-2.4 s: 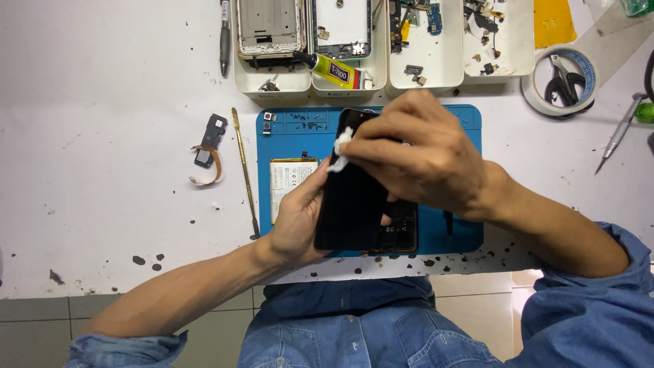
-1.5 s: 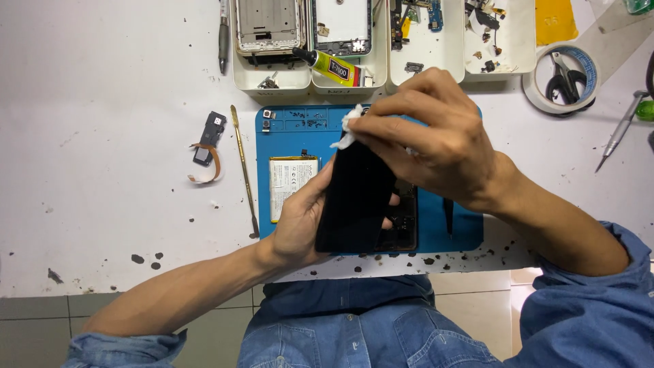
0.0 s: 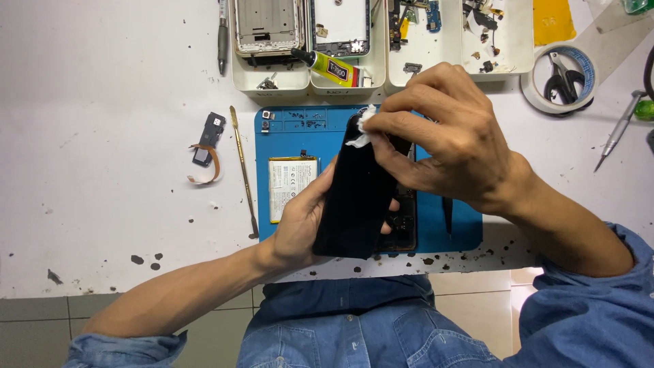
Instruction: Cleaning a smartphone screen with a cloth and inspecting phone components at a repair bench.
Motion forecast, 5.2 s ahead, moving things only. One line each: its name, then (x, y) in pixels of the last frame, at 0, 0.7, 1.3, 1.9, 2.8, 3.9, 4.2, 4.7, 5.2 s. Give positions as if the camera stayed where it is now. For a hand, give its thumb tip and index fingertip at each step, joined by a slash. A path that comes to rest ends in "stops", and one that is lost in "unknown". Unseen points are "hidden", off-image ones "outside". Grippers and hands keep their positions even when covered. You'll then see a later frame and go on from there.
black smartphone screen: (361, 187) (360, 187) (361, 188) (359, 188) (350, 181) (348, 178) (345, 173) stops
small white wiping tissue: (363, 125) (357, 124) (355, 125) (355, 125) (346, 132) (312, 234) (341, 236) (329, 236) (321, 235)
left hand: (333, 161)/(387, 167) (332, 162)/(387, 168) (333, 165)/(385, 169) (333, 164)/(381, 164) (313, 153)/(384, 168) (312, 151)/(357, 169) (307, 146)/(378, 155) (305, 144)/(378, 157) (304, 146)/(373, 163)
right hand: (368, 124)/(371, 123) (360, 126)/(359, 121) (359, 127)/(358, 123) (356, 127)/(358, 122) (347, 135)/(350, 127) (320, 240)/(310, 230) (346, 243)/(347, 238) (334, 244)/(332, 240) (326, 247)/(324, 241)

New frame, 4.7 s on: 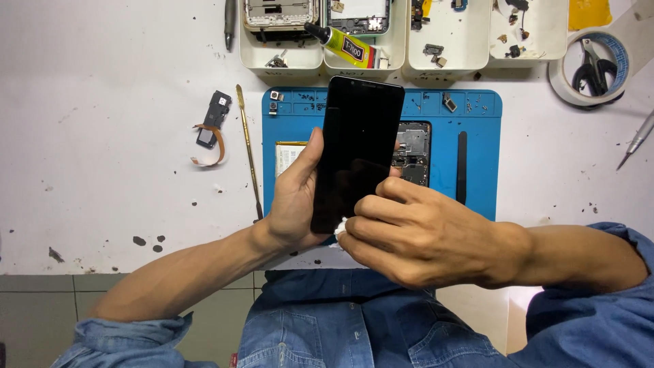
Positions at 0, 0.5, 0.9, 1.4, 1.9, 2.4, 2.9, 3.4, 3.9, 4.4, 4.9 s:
black smartphone screen: (357, 157) (355, 159) (355, 157) (346, 149) (348, 151) (353, 155) (358, 160) (357, 167) (360, 169) stops
small white wiping tissue: (340, 228) (332, 226) (331, 227) (383, 215) (363, 215) (361, 229) (392, 116) (388, 147) (378, 179) (430, 82) (402, 110)
left hand: (318, 129)/(395, 146) (317, 131)/(390, 152) (314, 127)/(391, 141) (301, 119)/(389, 134) (307, 123)/(382, 128) (313, 125)/(388, 132) (317, 130)/(391, 151) (319, 132)/(393, 150) (324, 132)/(387, 150) (326, 134)/(404, 162) (325, 135)/(401, 162)
right hand: (346, 237)/(343, 232) (337, 239)/(335, 233) (341, 243)/(332, 233) (405, 225)/(387, 216) (378, 226)/(365, 212) (380, 224)/(365, 226) (396, 118)/(394, 110) (398, 155)/(387, 142) (387, 193)/(381, 175) (433, 81)/(440, 59) (411, 142)/(396, 126)

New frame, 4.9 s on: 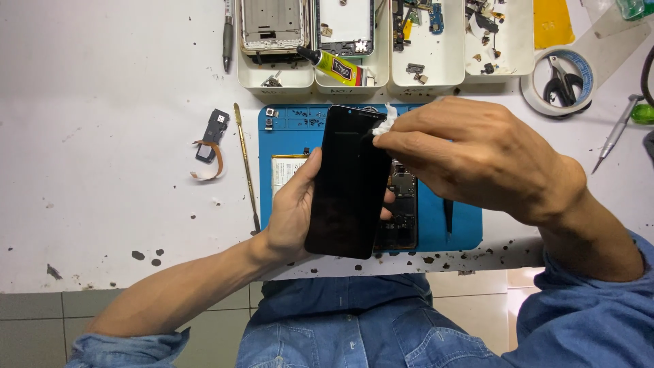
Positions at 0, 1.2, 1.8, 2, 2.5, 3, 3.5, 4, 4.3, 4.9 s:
black smartphone screen: (350, 182) (361, 197) (368, 205) (364, 200) (366, 202) (365, 197) (371, 193) stops
small white wiping tissue: (385, 123) (359, 133) (357, 134) (376, 136) (361, 137) (355, 130) (350, 128) (346, 129) (342, 180) (340, 185)
left hand: (317, 148)/(388, 171) (331, 159)/(395, 191) (341, 167)/(403, 196) (333, 161)/(397, 190) (338, 165)/(401, 193) (333, 162)/(396, 191) (364, 237)/(374, 142) (370, 236)/(381, 159) (364, 236)/(368, 152) (363, 237)/(372, 152)
right hand: (395, 151)/(381, 137) (363, 142)/(362, 130) (359, 141)/(362, 133) (380, 147)/(378, 132) (362, 145)/(366, 134) (353, 137)/(357, 127) (352, 136)/(351, 120) (348, 135)/(348, 123) (353, 187)/(343, 173) (351, 193)/(343, 182)

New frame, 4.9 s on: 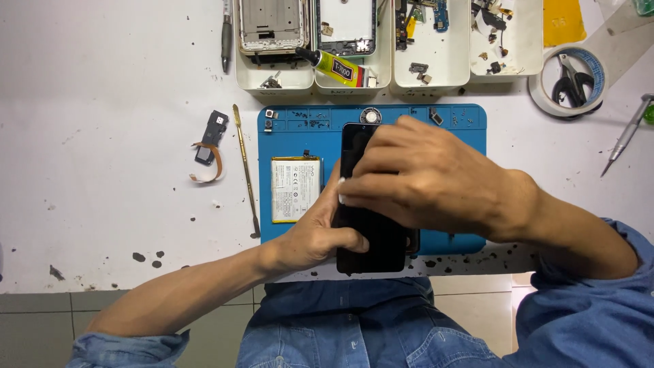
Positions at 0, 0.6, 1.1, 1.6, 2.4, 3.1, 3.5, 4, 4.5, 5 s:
black smartphone screen: (372, 198) (370, 196) (372, 199) (371, 200) (373, 200) (374, 202) (372, 201) (369, 198) (367, 194) (353, 178)
small white wiping tissue: (340, 190) (341, 174) (340, 193) (341, 191) (348, 149) (353, 136) (365, 139) (376, 136) (383, 136) (411, 110)
left hand: (364, 242)/(375, 154) (364, 240)/(372, 158) (365, 242)/(377, 169) (362, 244)/(376, 166) (370, 244)/(380, 157) (370, 248)/(388, 161) (368, 246)/(380, 154) (366, 245)/(376, 146) (365, 241)/(376, 145) (351, 225)/(358, 136)
right hand: (352, 199)/(343, 187) (351, 184)/(346, 173) (352, 201)/(343, 193) (348, 203)/(346, 191) (353, 163)/(353, 144) (355, 146)/(360, 132) (375, 153)/(367, 133) (387, 147)/(377, 130) (393, 145)/(386, 127) (415, 126)/(415, 107)

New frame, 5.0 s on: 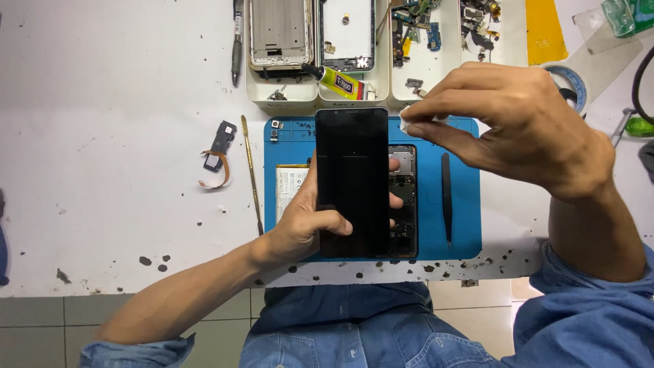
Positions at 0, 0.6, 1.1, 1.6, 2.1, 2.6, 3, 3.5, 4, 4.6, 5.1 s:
black smartphone screen: (354, 183) (356, 187) (352, 185) (354, 187) (361, 195) (360, 198) (366, 198) (371, 199) (376, 192) (377, 180) (375, 189)
small white wiping tissue: (406, 121) (369, 180) (365, 200) (391, 168) (385, 163) (385, 182) (394, 158) (396, 158) (396, 161) (383, 197) (385, 177)
left hand: (351, 227)/(358, 145) (352, 229)/(351, 144) (347, 224)/(347, 160) (349, 228)/(349, 147) (356, 244)/(360, 173) (353, 241)/(361, 161) (371, 249)/(369, 141) (367, 236)/(369, 153) (379, 242)/(379, 158) (377, 228)/(375, 137) (372, 233)/(378, 157)
right hand: (410, 135)/(410, 118) (388, 191)/(369, 180) (381, 210)/(367, 201) (402, 185)/(396, 169) (391, 172)/(385, 166) (392, 189)/(387, 189) (404, 162)/(397, 157) (403, 160)/(397, 158) (404, 163)/(399, 163) (396, 209)/(383, 201) (394, 189)/(383, 179)

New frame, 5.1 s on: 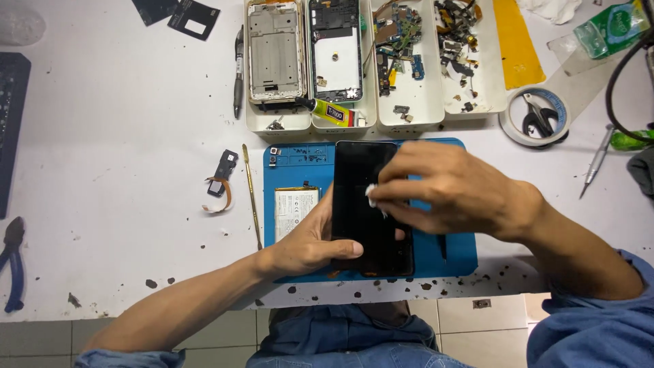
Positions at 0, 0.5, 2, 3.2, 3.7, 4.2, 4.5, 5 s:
small white wiping tissue: (372, 195) (374, 205) (374, 158) (363, 194) (366, 179) (363, 180) (364, 168) (360, 180)
left hand: (363, 249)/(367, 177) (361, 240)/(363, 176) (363, 245)/(368, 179) (364, 247)/(368, 181) (365, 247)/(372, 193) (364, 249)/(370, 184) (366, 249)/(372, 185) (366, 251)/(373, 190)
right hand: (381, 206)/(370, 197) (382, 213)/(374, 206) (378, 164)/(376, 152) (375, 203)/(363, 192) (378, 183)/(368, 176) (376, 187)/(365, 179) (371, 173)/(368, 165) (371, 185)/(360, 177)

